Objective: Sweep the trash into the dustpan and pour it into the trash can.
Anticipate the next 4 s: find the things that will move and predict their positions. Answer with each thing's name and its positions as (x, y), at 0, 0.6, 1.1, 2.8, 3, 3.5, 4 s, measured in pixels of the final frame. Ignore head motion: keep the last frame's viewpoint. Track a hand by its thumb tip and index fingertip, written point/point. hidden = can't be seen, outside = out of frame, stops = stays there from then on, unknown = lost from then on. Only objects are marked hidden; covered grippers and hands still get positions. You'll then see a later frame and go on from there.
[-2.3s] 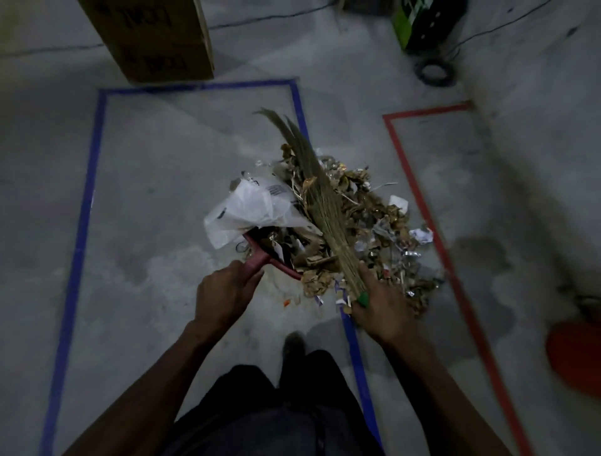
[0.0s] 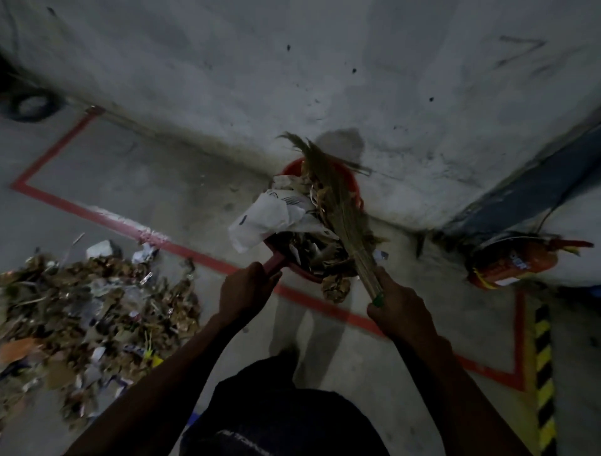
red plastic dustpan: (302, 254) (340, 192) (330, 185) (324, 189) (324, 196) (331, 227) (312, 286)
grass broom with green handle: (355, 243) (374, 176) (369, 173) (361, 191) (372, 192) (422, 219) (396, 254)
bunch of scraps with white plastic bag: (296, 224) (307, 201) (297, 207) (311, 195) (314, 192) (312, 200) (312, 200)
left hand: (276, 272)/(258, 280) (328, 207)/(315, 217) (326, 198)/(319, 208) (316, 197)/(314, 202) (320, 204)/(314, 211) (338, 256)/(323, 261) (337, 311)/(329, 327)
right hand: (370, 303)/(377, 260) (393, 204)/(386, 184) (376, 182)/(367, 170) (372, 196)/(366, 194) (380, 200)/(372, 196) (415, 222)/(410, 216) (395, 262)/(384, 254)

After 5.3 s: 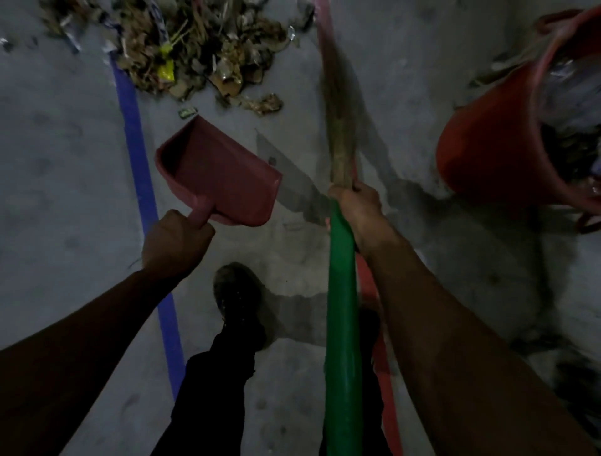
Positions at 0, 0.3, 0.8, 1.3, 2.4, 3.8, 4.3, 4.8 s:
red plastic dustpan: (219, 175) (170, 174) (117, 184) (50, 138) (103, 54) outside hidden hidden
grass broom with green handle: (343, 212) (333, 237) (223, 162) (213, 69) outside outside hidden hidden
pile of cardboard and paper scraps: (193, 42) (193, 42) (175, 21) outside outside outside outside outside
left hand: (206, 221)/(190, 232) (166, 215)/(151, 233) (118, 228)/(111, 246) (69, 189)/(60, 213) (129, 91)/(135, 107) outside unknown
right hand: (327, 190)/(329, 187) (315, 229)/(322, 231) (200, 141)/(210, 145) (181, 56)/(182, 49) outside outside unknown

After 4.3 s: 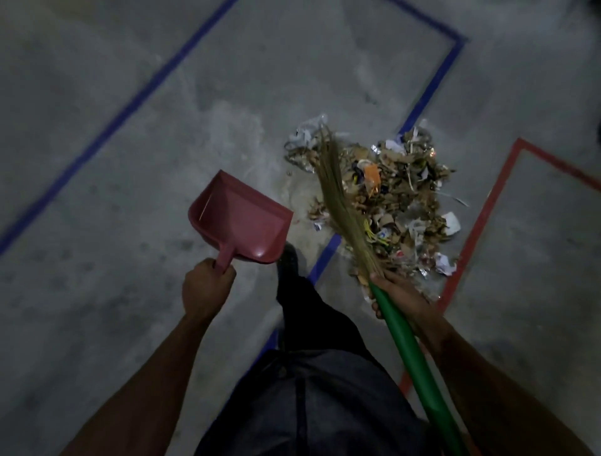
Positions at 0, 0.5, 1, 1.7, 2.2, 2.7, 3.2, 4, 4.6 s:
red plastic dustpan: (240, 219) (214, 81) (238, 18) (273, 86) (278, 88) (279, 96) (273, 106) (269, 148) (268, 160)
grass broom with green handle: (374, 277) (331, 162) (299, 91) (299, 164) (298, 156) (307, 179) (290, 196) (296, 239) (315, 239)
pile of cardboard and paper scraps: (390, 197) (390, 197) (390, 197) (379, 196) (381, 189) (388, 199) (385, 202) (383, 216) (387, 212)
left hand: (228, 268)/(220, 281) (195, 118)/(186, 126) (214, 46)/(206, 43) (252, 100)/(248, 95) (256, 103)/(252, 96) (256, 108)/(251, 103) (254, 124)/(246, 121) (251, 166)/(243, 163) (246, 176)/(238, 173)
right hand: (372, 277)/(367, 280) (330, 149)/(324, 162) (289, 85)/(295, 94) (301, 159)/(296, 163) (296, 154)/(291, 157) (305, 175)/(302, 182) (287, 199)/(286, 202) (294, 244)/(297, 247) (305, 250)/(314, 254)

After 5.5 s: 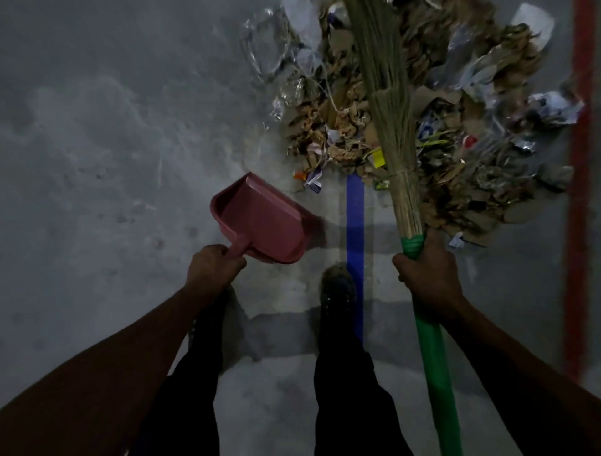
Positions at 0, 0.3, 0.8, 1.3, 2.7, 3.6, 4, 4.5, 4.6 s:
red plastic dustpan: (264, 219) (283, 199) (298, 173) (313, 159) (348, 185) (359, 184) (360, 180) stops
grass broom with green handle: (408, 221) (419, 207) (440, 161) (408, 152) (460, 229) (478, 226) (469, 188) (428, 209) (432, 215)
pile of cardboard and paper scraps: (427, 108) (426, 107) (415, 117) (398, 123) (399, 129) (395, 135) (391, 116) (384, 122) (383, 125)
bunch of brown cardboard scraps: hidden hidden hidden (335, 141) (366, 175) (373, 174) (375, 163) stops
left hand: (241, 260)/(234, 267) (259, 242)/(247, 245) (276, 204)/(266, 207) (290, 177)/(279, 183) (317, 195)/(300, 193) (333, 192)/(314, 191) (338, 188)/(320, 189) (351, 188)/(336, 189) (350, 189)/(333, 190)
right hand: (398, 256)/(410, 243) (407, 237)/(421, 230) (423, 161)/(440, 159) (405, 178)/(423, 161) (442, 251)/(448, 248) (459, 239)/(473, 230) (457, 205)/(471, 204) (419, 224)/(429, 219) (423, 229)/(432, 221)

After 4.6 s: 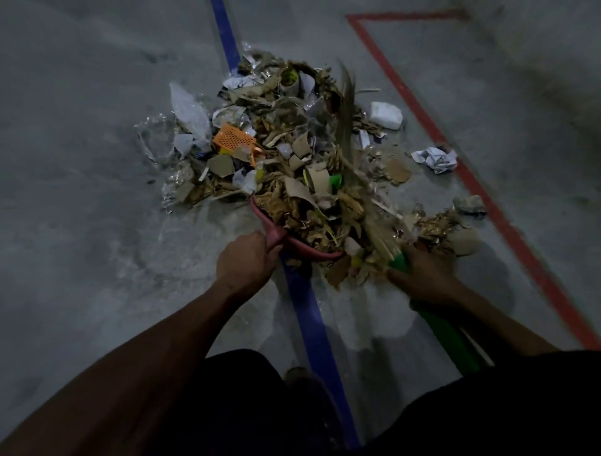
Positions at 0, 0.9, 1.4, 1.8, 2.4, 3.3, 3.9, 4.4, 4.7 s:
red plastic dustpan: (295, 228) (257, 224) (260, 223) (260, 222) (264, 208) hidden hidden hidden hidden
grass broom with green handle: (387, 246) (359, 196) (374, 208) (348, 225) (353, 227) hidden hidden hidden hidden
pile of cardboard and paper scraps: (296, 152) (296, 157) (297, 161) (294, 158) (310, 143) (250, 169) stops
bunch of brown cardboard scraps: (305, 204) (270, 202) (272, 203) (267, 203) (275, 184) hidden hidden hidden hidden
left hand: (281, 241)/(260, 248) (234, 246)/(212, 248) (235, 253)/(229, 227) (239, 256)/(221, 241) (246, 236)/(223, 245) unknown
right hand: (386, 265)/(390, 255) (371, 223)/(382, 208) (381, 236)/(391, 213) (355, 250)/(365, 234) (364, 259)/(373, 229) unknown

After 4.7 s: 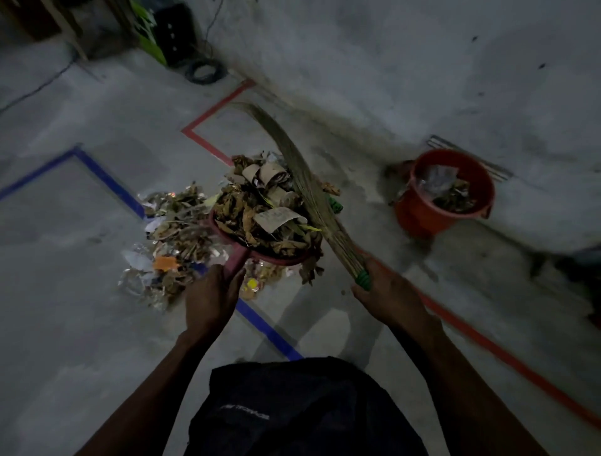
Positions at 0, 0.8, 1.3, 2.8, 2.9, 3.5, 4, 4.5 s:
red plastic dustpan: (261, 230) (448, 166) (487, 133) (479, 171) (477, 174) (483, 173) (488, 172) (479, 174)
grass broom with green handle: (338, 240) (509, 179) (535, 147) (513, 178) (510, 181) (490, 192) (510, 185) (506, 186)
bunch of brown cardboard scraps: (268, 207) (424, 171) (450, 146) (449, 179) (447, 179) (450, 179) (453, 179) (457, 179)
left hand: (242, 272)/(225, 287) (426, 196)/(414, 197) (471, 157)/(458, 160) (471, 167)/(463, 171) (468, 169)/(462, 172) unknown
right hand: (350, 282)/(361, 250) (522, 216)/(530, 202) (551, 177)/(554, 167) (549, 196)/(536, 186) (547, 197)/(533, 187) (516, 202)/(505, 196) (539, 201)/(528, 194) (539, 203)/(527, 194)

